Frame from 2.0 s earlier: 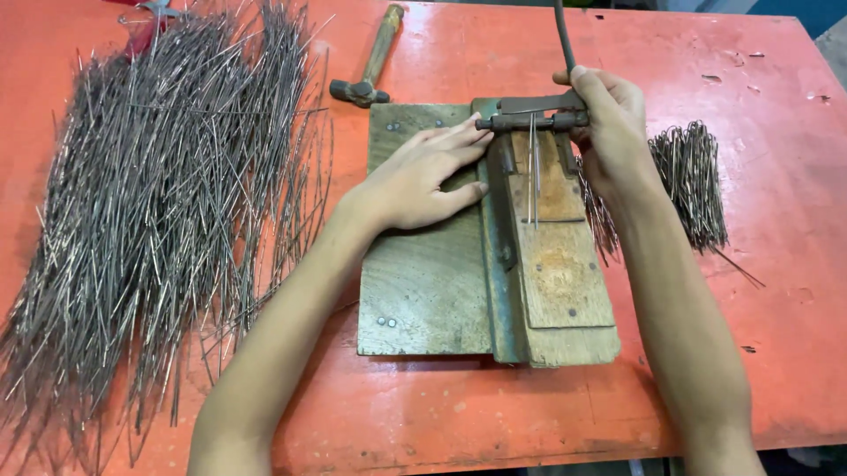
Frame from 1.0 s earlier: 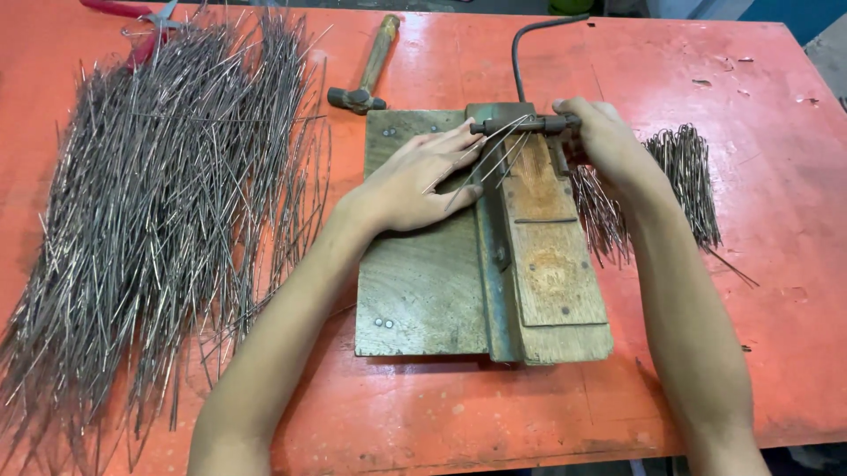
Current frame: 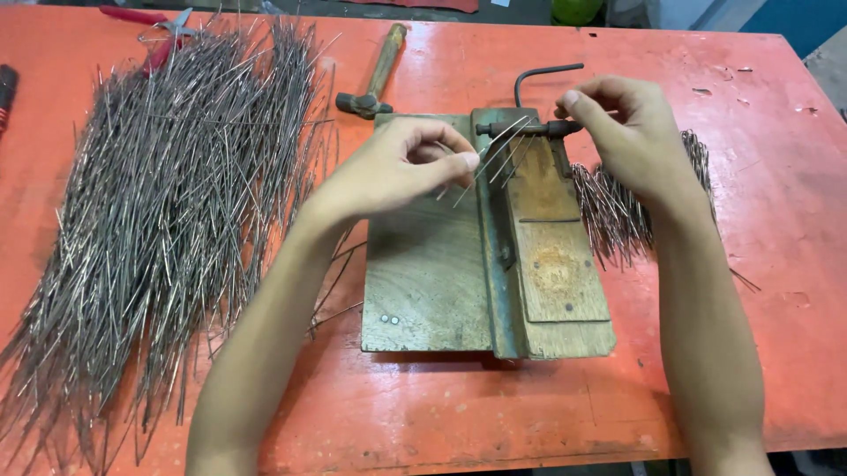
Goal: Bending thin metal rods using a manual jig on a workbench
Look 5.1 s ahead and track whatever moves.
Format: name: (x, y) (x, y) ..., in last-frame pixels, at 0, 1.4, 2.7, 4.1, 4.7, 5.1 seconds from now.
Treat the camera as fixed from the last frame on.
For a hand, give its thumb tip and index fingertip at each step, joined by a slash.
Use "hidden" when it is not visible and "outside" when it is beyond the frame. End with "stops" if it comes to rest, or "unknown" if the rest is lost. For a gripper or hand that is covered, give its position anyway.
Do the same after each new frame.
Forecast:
thin metal rods: (492, 152) (508, 138) (554, 86) hidden hidden hidden
left hand: (474, 160)/(471, 171) (496, 158)/(513, 130) (485, 141)/(497, 126) (472, 152)/(482, 129) (471, 157)/(483, 134) (472, 160)/(485, 140)
right hand: (568, 99)/(556, 110) (560, 94)/(532, 106) (601, 63)/(595, 50) (574, 171)/(591, 168) (574, 184)/(584, 167) (572, 183)/(577, 172)

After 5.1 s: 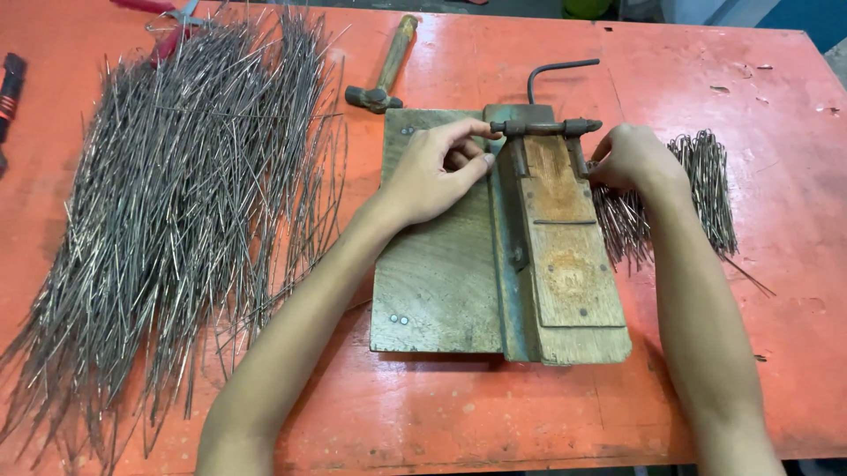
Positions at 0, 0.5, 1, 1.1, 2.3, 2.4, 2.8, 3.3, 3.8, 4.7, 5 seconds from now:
thin metal rods: hidden hidden hidden hidden hidden hidden hidden (314, 46) (409, 79) (433, 76) (430, 74)
left hand: (485, 159)/(499, 139) (486, 161)/(501, 138) (488, 159)/(495, 140) (457, 138)/(469, 120) (260, 134)/(273, 118) (263, 135)/(273, 118) (285, 144)/(265, 118) (315, 71)/(320, 44) (417, 86)/(410, 49) (429, 108)/(436, 64) (429, 109)/(431, 79)
right hand: (585, 183)/(589, 171) (584, 186)/(583, 169) (582, 148)/(590, 142) (597, 126)/(605, 130) (577, 125)/(592, 140) (574, 129)/(592, 140) (573, 131)/(592, 138) (573, 137)/(587, 135) (572, 136)/(586, 136) (571, 136)/(585, 134) (579, 109)/(585, 128)

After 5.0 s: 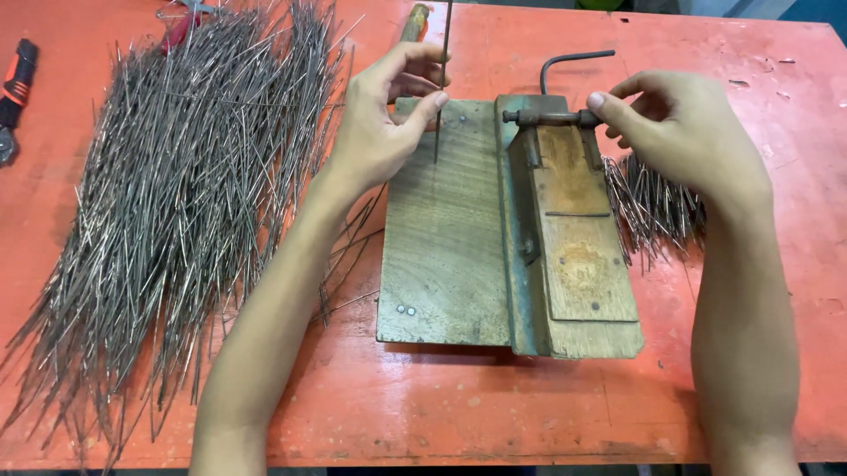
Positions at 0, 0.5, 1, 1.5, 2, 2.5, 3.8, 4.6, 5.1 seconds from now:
bent metal jig lever: (544, 66) (544, 66) (544, 66) (544, 66) (544, 66) (544, 66) (544, 66) (567, 41) (563, 40)
thin metal rods: (445, 59) (440, 51) (507, 29) (519, 43) (552, 76) (551, 81) (559, 101) stops
left hand: (442, 97)/(446, 65) (449, 62)/(444, 20) (505, 17)/outside (526, 45)/(517, 28) (559, 93)/(558, 53) (558, 104)/(562, 65) (560, 101)/(561, 94) stops
right hand: (596, 99)/(601, 119) (586, 91)/(627, 141) (588, 91)/(631, 139) (586, 90)/(632, 137) (587, 91)/(626, 139) (587, 90)/(616, 149) (605, 69)/(610, 136) (587, 96)/(603, 113) (594, 88)/(613, 108)

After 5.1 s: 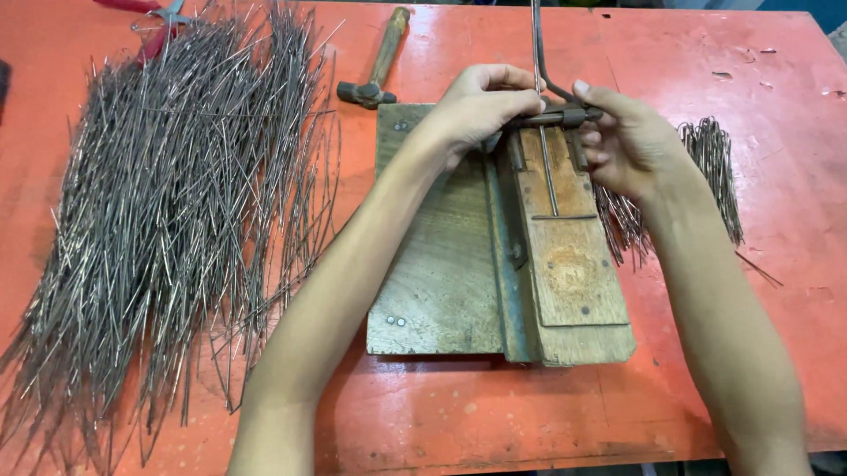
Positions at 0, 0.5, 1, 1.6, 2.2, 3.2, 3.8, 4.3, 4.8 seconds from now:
bent metal jig lever: (540, 40) (552, 34) (578, 26) (579, 16) (596, 15) (627, 18) (786, 63) (747, 168) (753, 157)
thin metal rods: (540, 106) (542, 107) (543, 106) (557, 175) stops
left hand: (541, 105)/(542, 93) (539, 103)/(547, 84) (546, 111)/(548, 99) (533, 136)/(523, 87) (491, 244)/(502, 137) (502, 269)/(501, 138) stops
right hand: (574, 87)/(594, 106) (581, 95)/(560, 92) (591, 102)/(573, 76) (595, 116)/(577, 75) (599, 118)/(589, 71) (603, 116)/(610, 51) (604, 122)/(635, 101) (603, 128)/(625, 122) (601, 129)/(631, 117)

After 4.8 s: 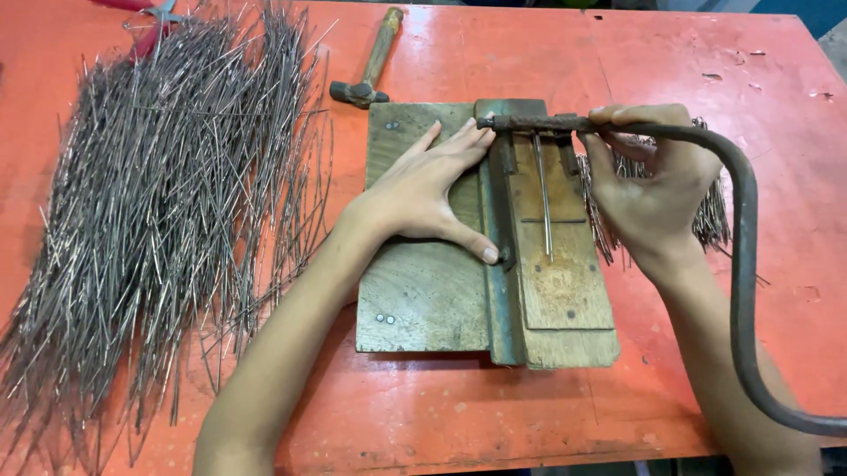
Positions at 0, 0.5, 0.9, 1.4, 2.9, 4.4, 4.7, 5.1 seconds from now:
bent metal jig lever: (731, 156) (740, 144) (738, 141) (732, 138) (556, 13) (522, 65) stops
left hand: (490, 264)/(489, 134) (491, 265)/(490, 133) (492, 264)/(491, 132) (491, 260)/(488, 129) (488, 258)/(491, 133) (500, 262)/(472, 127) (496, 261)/(474, 129) (472, 237)/(465, 115)
right hand: (587, 129)/(615, 118) (603, 119)/(616, 115) (594, 127)/(612, 114) (590, 125)/(612, 112) (565, 70)/(561, 80) (555, 100)/(562, 144) (555, 101)/(556, 140) (572, 86)/(579, 125)

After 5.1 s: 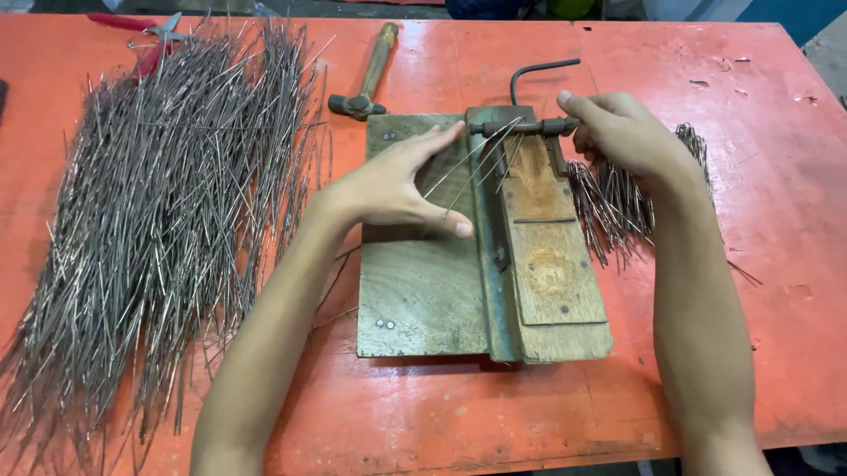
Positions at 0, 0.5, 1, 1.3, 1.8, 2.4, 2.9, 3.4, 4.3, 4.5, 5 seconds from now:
thin metal rods: (487, 148) (487, 148) (492, 140) (493, 135) (507, 117) (523, 96) (664, 77) hidden hidden hidden hidden
left hand: (469, 243)/(460, 126) (439, 211)/(448, 156) (459, 193)/(467, 167) (469, 180)/(475, 159) (473, 162)/(482, 144) (478, 139)/(476, 132) (464, 144)/(469, 129) (469, 164)/(476, 138) (473, 168)/(478, 144) (445, 148)/(448, 115) (312, 153)/(288, 129)
right hand: (562, 96)/(571, 133) (555, 92)/(551, 100) (536, 110)/(520, 113) (531, 101)/(518, 104) (539, 99)/(535, 79) (558, 79)/(560, 64) (731, 25)/(731, 19) (598, 156)/(592, 160) (580, 142)/(589, 146) (593, 125)/(591, 133) (576, 144)/(581, 155)

